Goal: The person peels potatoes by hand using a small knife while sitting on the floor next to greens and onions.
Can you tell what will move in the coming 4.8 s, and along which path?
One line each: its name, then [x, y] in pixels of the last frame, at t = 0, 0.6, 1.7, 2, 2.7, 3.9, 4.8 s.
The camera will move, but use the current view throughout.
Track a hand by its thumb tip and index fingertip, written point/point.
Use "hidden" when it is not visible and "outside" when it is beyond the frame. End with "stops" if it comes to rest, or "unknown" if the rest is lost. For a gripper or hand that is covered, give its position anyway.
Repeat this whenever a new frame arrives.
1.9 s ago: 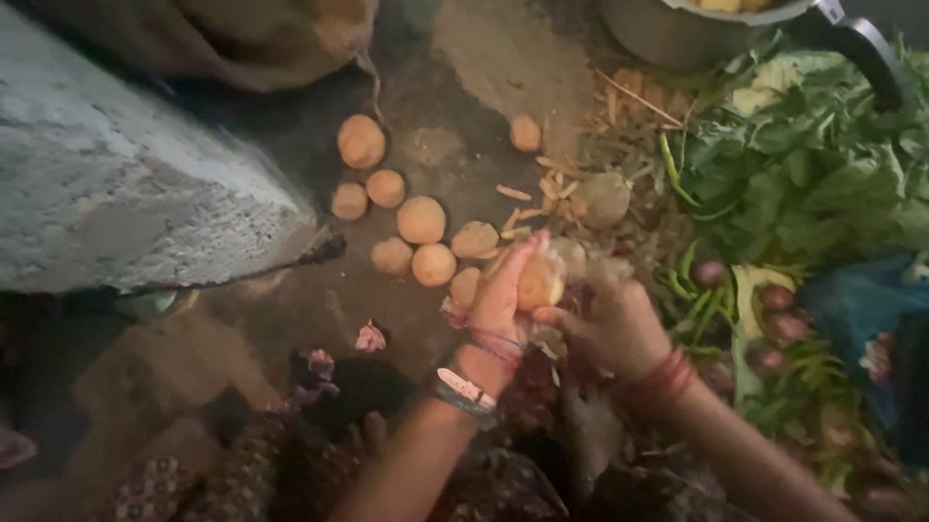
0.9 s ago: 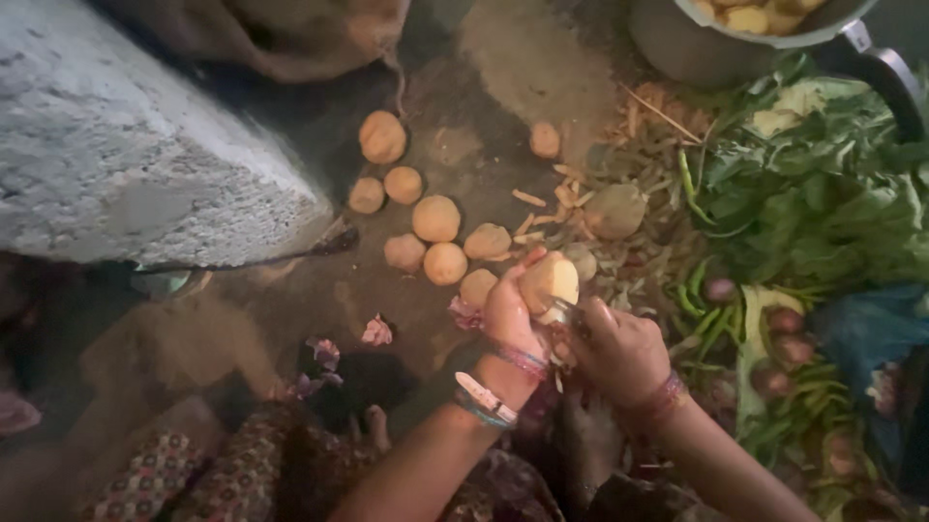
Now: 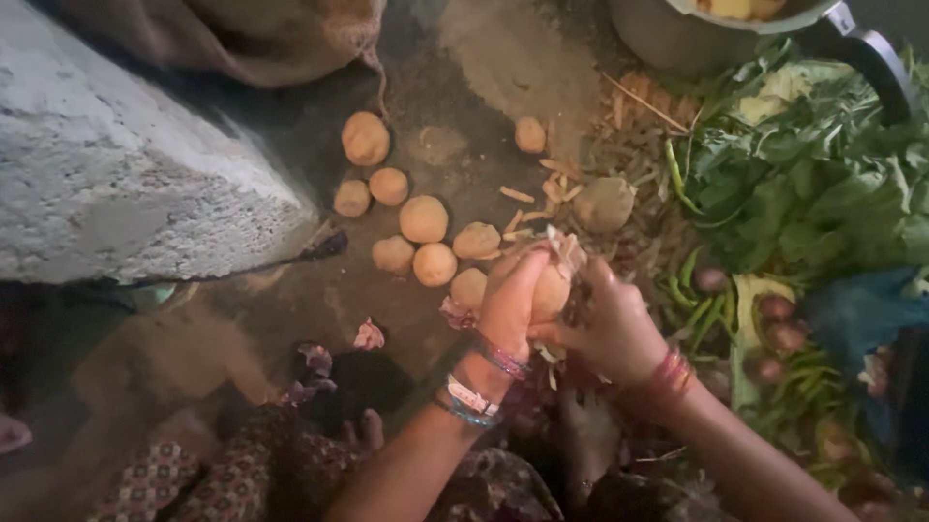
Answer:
large potato: [549, 287] [539, 290] [536, 290] [542, 281] [548, 278] [547, 269] [542, 246]
small peeling knife: [578, 264] [574, 267] [564, 268] [576, 256] [571, 249] [580, 247] [561, 281]
left hand: [541, 252]/[562, 246] [532, 256]/[549, 252] [525, 250]/[527, 233] [525, 239]/[528, 231] [525, 234]/[535, 220] [530, 239]/[551, 245] [509, 227]/[536, 227]
right hand: [542, 332]/[578, 267] [531, 331]/[573, 290] [528, 326]/[553, 270] [533, 316]/[554, 273] [535, 310]/[563, 252] [533, 302]/[567, 251] [534, 307]/[561, 290]

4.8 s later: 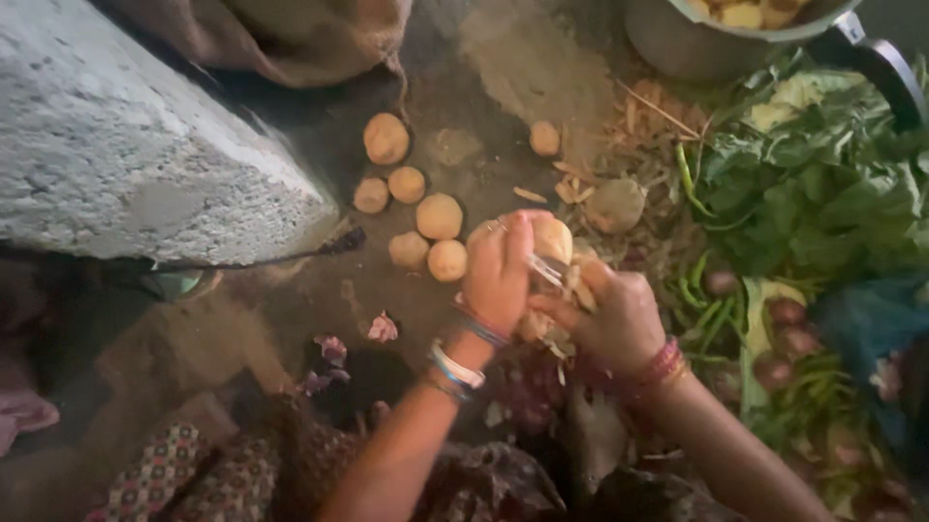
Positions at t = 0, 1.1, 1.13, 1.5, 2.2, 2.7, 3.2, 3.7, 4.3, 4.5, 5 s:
large potato: [549, 244] [557, 282] [560, 287] [580, 307] [578, 297] [579, 273] [580, 274] [567, 272] [556, 282] [549, 269] [565, 265]
small peeling knife: [566, 278] [600, 294] [601, 295] [617, 285] [611, 282] [611, 314] [617, 257] [603, 268] [588, 272] [555, 299] [570, 301]
left hand: [517, 223]/[543, 226] [559, 263]/[583, 253] [562, 267]/[587, 256] [581, 280]/[599, 275] [574, 258]/[588, 260] [547, 240]/[575, 231] [568, 247]/[574, 233] [548, 237]/[571, 241] [547, 236]/[575, 253] [526, 235]/[553, 240] [550, 238]/[576, 252]
right hand: [539, 303]/[565, 287] [594, 330]/[600, 334] [597, 318]/[595, 329] [572, 351]/[595, 281] [562, 336]/[595, 298] [590, 311]/[605, 309] [558, 322]/[604, 280] [551, 315]/[601, 287] [536, 321]/[576, 283] [541, 319]/[569, 310] [546, 318]/[564, 293]

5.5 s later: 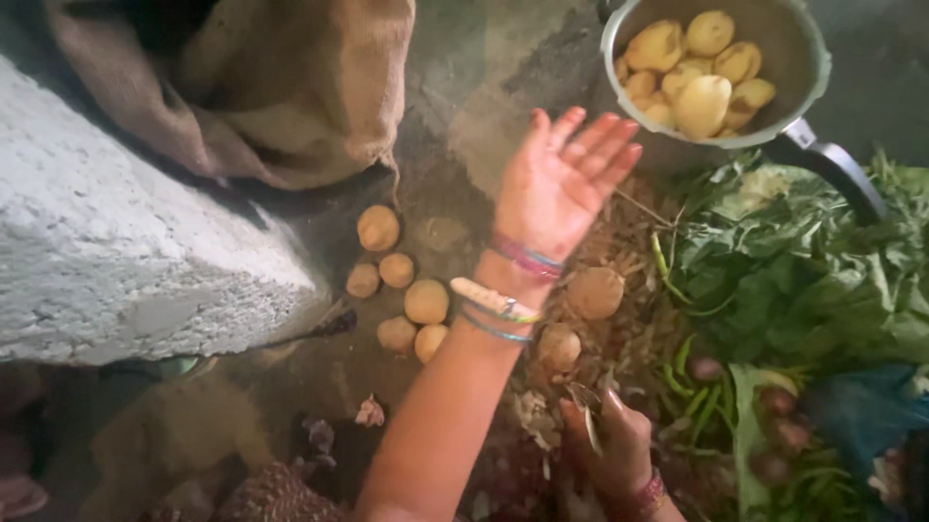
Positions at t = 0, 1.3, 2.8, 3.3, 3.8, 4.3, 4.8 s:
small peeling knife: [588, 402] [619, 397] [618, 412] [626, 379] [590, 406] [590, 403] [602, 395]
oval potato: [484, 380] [484, 380] [585, 383] [586, 374] [572, 375] [579, 373] [585, 364]
left hand: [534, 137]/[572, 131] [500, 301]/[493, 272] [561, 353]/[580, 359] [561, 345]/[572, 348] [550, 345]/[577, 351] [556, 344]/[585, 350] [557, 337]/[580, 341]
right hand: [567, 407]/[578, 399] [589, 408]/[593, 400] [569, 429]/[594, 408] [594, 393]/[600, 389] [564, 417]/[591, 422] [568, 410]/[600, 407] [579, 390]/[593, 380]

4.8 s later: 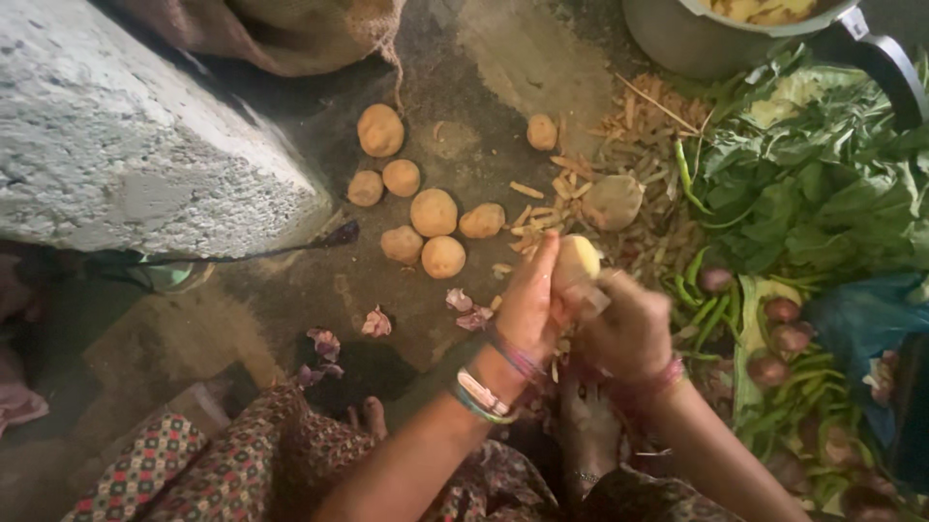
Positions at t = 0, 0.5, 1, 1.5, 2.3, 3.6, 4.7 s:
small peeling knife: [592, 297] [612, 268] [603, 260] [600, 258] [599, 246] [598, 266] [606, 254]
left hand: [547, 241]/[571, 245] [562, 244]/[580, 240] [559, 236]/[567, 227] [550, 236]/[560, 230] [563, 244]/[575, 228] [551, 235]/[560, 221] [569, 245]/[571, 214]
right hand: [569, 294]/[584, 283] [561, 294]/[597, 270] [556, 290]/[583, 267] [551, 292]/[574, 263] [550, 290]/[570, 253] [559, 291]/[573, 272] [563, 287]/[586, 233]

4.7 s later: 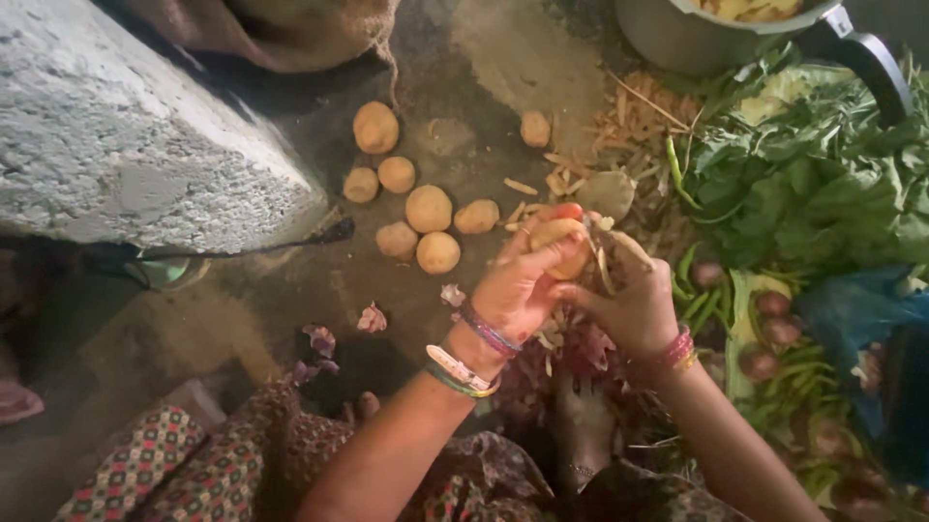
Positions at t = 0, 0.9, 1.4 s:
left hand: [569, 240]/[571, 210] [556, 224]/[577, 214] [541, 237]/[561, 194]
right hand: [562, 282]/[586, 229] [558, 276]/[595, 267] [578, 273]/[588, 277]

